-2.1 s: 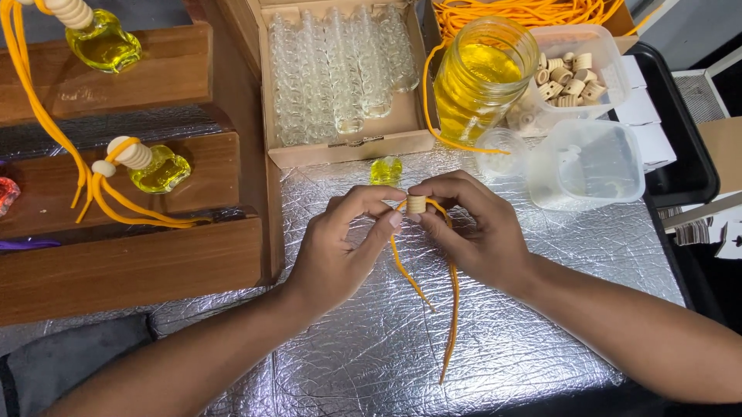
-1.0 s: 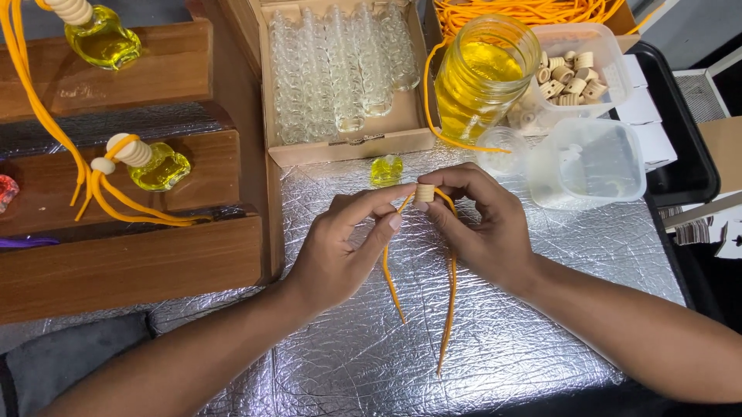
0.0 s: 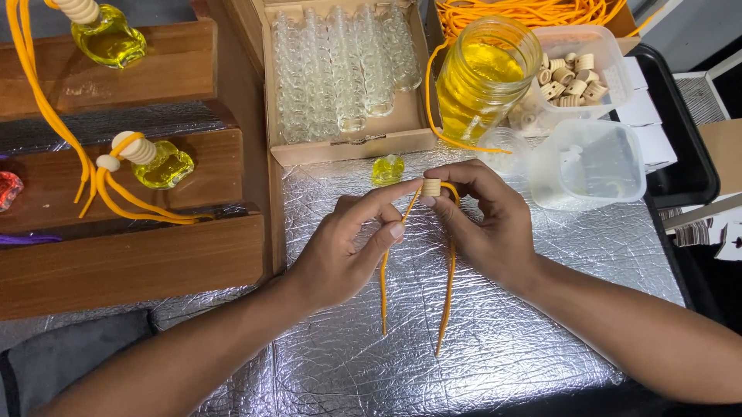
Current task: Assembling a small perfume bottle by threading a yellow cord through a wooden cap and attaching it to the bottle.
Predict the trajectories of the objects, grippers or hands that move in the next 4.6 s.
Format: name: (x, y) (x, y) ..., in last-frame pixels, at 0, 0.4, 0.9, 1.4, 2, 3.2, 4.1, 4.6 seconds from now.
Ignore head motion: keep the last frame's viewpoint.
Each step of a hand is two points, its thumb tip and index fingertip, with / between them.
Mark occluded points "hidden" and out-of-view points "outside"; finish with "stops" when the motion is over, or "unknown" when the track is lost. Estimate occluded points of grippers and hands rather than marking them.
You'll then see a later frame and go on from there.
ribbed wooden cap: (431, 188) (432, 186) (434, 186) (414, 212) (406, 214) (417, 194) (417, 182) (418, 178)
yellow-orange cord: (451, 255) (451, 253) (452, 252) (447, 265) (442, 266) (397, 258) (424, 257) (427, 257)
left hand: (397, 227)/(418, 189) (398, 229)/(418, 184) (397, 234)/(417, 188) (400, 221)/(405, 202) (405, 222)/(394, 209) (407, 232)/(420, 191) (433, 315)/(427, 309) (432, 323)/(424, 315)
right hand: (427, 197)/(429, 171) (428, 195)/(430, 171) (431, 194)/(431, 169) (412, 221)/(409, 193) (415, 216)/(402, 199) (423, 188)/(416, 177) (426, 177)/(419, 166) (428, 174)/(421, 163)

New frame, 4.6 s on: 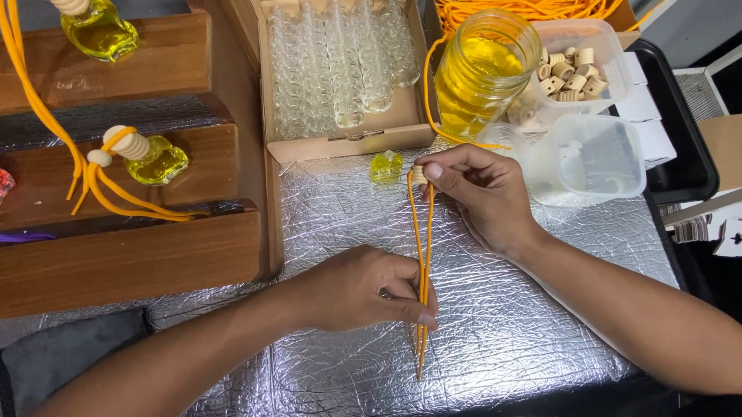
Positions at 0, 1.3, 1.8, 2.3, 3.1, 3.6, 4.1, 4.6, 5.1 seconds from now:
ribbed wooden cap: (419, 175) (406, 201) (407, 196) (407, 196) (401, 226) (411, 206) (410, 197) (419, 181) (427, 165)
yellow-orange cord: (428, 255) (436, 260) (440, 256) (439, 257) (438, 278) (404, 269) (411, 274) (423, 260) (427, 254)
left hand: (433, 322)/(425, 314) (384, 203)/(395, 195) (384, 207)/(399, 193) (383, 211)/(399, 193) (392, 221)/(392, 206) (409, 231)/(401, 222) (420, 255)/(423, 257) (426, 294)/(425, 294) (429, 305)/(422, 307)
right hand: (429, 171)/(421, 159) (416, 197)/(406, 188) (418, 194)/(407, 185) (419, 194)/(408, 183) (406, 221)/(396, 211) (422, 200)/(411, 189) (421, 193)/(414, 184) (424, 174)/(415, 162) (432, 158)/(428, 144)

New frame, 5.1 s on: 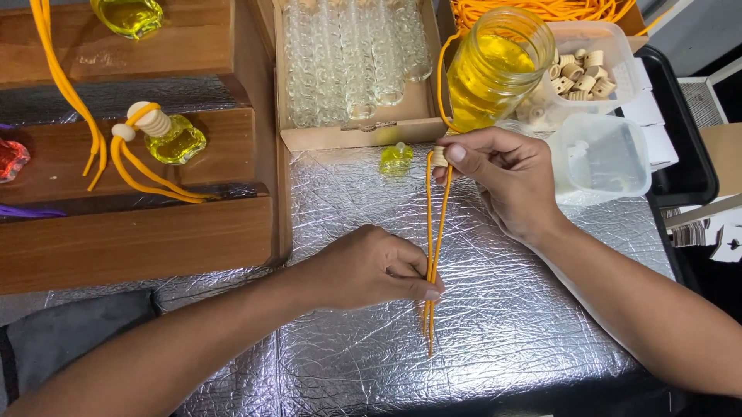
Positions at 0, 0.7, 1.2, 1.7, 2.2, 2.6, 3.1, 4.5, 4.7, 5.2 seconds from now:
ribbed wooden cap: (439, 156) (415, 197) (416, 195) (417, 192) (418, 191) (418, 191) (409, 219) (433, 173) (439, 163) (436, 162)
yellow-orange cord: (437, 243) (441, 257) (441, 256) (442, 254) (441, 252) (441, 252) (435, 274) (418, 250) (437, 245) (441, 248)
left hand: (439, 292)/(431, 296) (397, 197)/(390, 184) (398, 203)/(405, 192) (397, 199)/(406, 187) (397, 200)/(408, 185) (396, 200)/(407, 184) (402, 203)/(435, 184) (422, 237)/(436, 261) (438, 263)/(443, 280) (448, 306)/(444, 305)
right hand: (445, 149)/(441, 136) (424, 196)/(415, 186) (425, 193)/(417, 184) (426, 190)/(417, 180) (424, 187)/(415, 181) (426, 187)/(416, 180) (416, 215)/(407, 203) (443, 169)/(433, 158) (449, 155)/(440, 146) (446, 153)/(439, 141)

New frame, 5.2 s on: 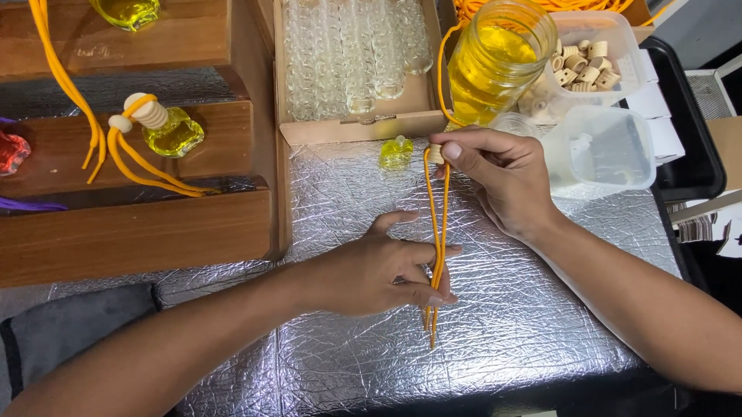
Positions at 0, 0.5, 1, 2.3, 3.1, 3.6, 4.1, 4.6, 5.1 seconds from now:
ribbed wooden cap: (436, 154) (430, 165) (418, 184) (416, 204) (429, 161) (440, 127) (435, 132) (435, 139) (419, 177)
yellow-orange cord: (441, 241) (451, 239) (449, 248) (441, 264) (433, 241) (442, 224) (439, 227) (443, 230) (458, 241)
left hand: (447, 298)/(444, 298) (444, 265)/(441, 246) (403, 200)/(408, 180) (406, 206)/(414, 193) (439, 309)/(437, 309) (443, 318)/(436, 314) (441, 321)/(431, 317) (441, 329)/(430, 324) (400, 193)/(401, 173)
right hand: (446, 145)/(439, 133) (440, 163)/(429, 152) (426, 181)/(415, 170) (427, 193)/(410, 185) (435, 158)/(423, 150) (453, 121)/(442, 108) (446, 125)/(435, 113) (440, 125)/(430, 114) (427, 172)/(417, 163)

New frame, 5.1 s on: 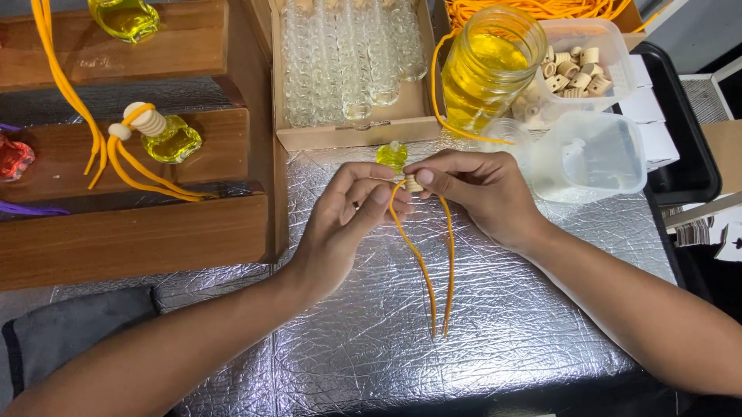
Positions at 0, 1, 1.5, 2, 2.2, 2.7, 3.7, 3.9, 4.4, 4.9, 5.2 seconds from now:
ribbed wooden cap: (413, 183) (411, 187) (411, 186) (411, 211) (416, 202) (413, 186) (435, 133) (432, 136) (428, 165) (420, 177) (408, 188)
yellow-orange cord: (451, 246) (450, 251) (450, 249) (419, 275) (408, 263) (417, 266) (437, 226) (436, 229) (444, 237) (437, 238) (433, 247)
left hand: (392, 199)/(394, 179) (392, 199)/(400, 185) (388, 198)/(399, 181) (405, 219)/(416, 185) (412, 222)/(417, 197) (429, 249)/(434, 251) (439, 340)/(439, 319) (438, 343)/(440, 320) (427, 281)/(419, 280) (369, 224)/(396, 196) (378, 215)/(400, 175)
right hand: (420, 178)/(411, 169) (418, 183)/(408, 173) (421, 182)/(409, 172) (414, 203)/(395, 195) (421, 190)/(406, 180) (420, 177)/(409, 169) (446, 128)/(437, 116) (445, 130)/(437, 116) (433, 156)/(425, 144) (428, 173)/(418, 161) (419, 183)/(408, 170)

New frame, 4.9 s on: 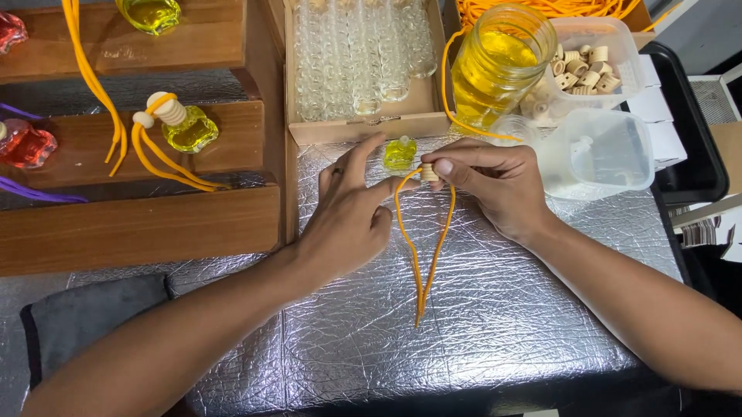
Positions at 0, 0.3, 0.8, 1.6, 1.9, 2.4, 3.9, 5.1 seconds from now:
ribbed wooden cap: (429, 171) (418, 182) (419, 176) (425, 165) (425, 165) (425, 165) (418, 174) (420, 174)
yellow-orange cord: (445, 232) (441, 240) (445, 232) (450, 216) (448, 217) stops
small yellow perfume bottle: (400, 154) (399, 151) (384, 152) (407, 182) (426, 200) (418, 190) stops
left hand: (378, 217)/(404, 190) (386, 208)/(409, 170) (388, 177)/(387, 170) (408, 206)/(408, 203) (421, 222)/(420, 213) (412, 211)/(409, 200) (405, 199)/(417, 188) (416, 212)/(418, 187)
right hand: (437, 167)/(427, 155) (428, 177)/(417, 164) (427, 174)/(418, 161) (433, 163)/(425, 151) (432, 160)/(424, 147) (433, 162)/(425, 149) (423, 176)/(418, 158) (423, 175)/(415, 158)

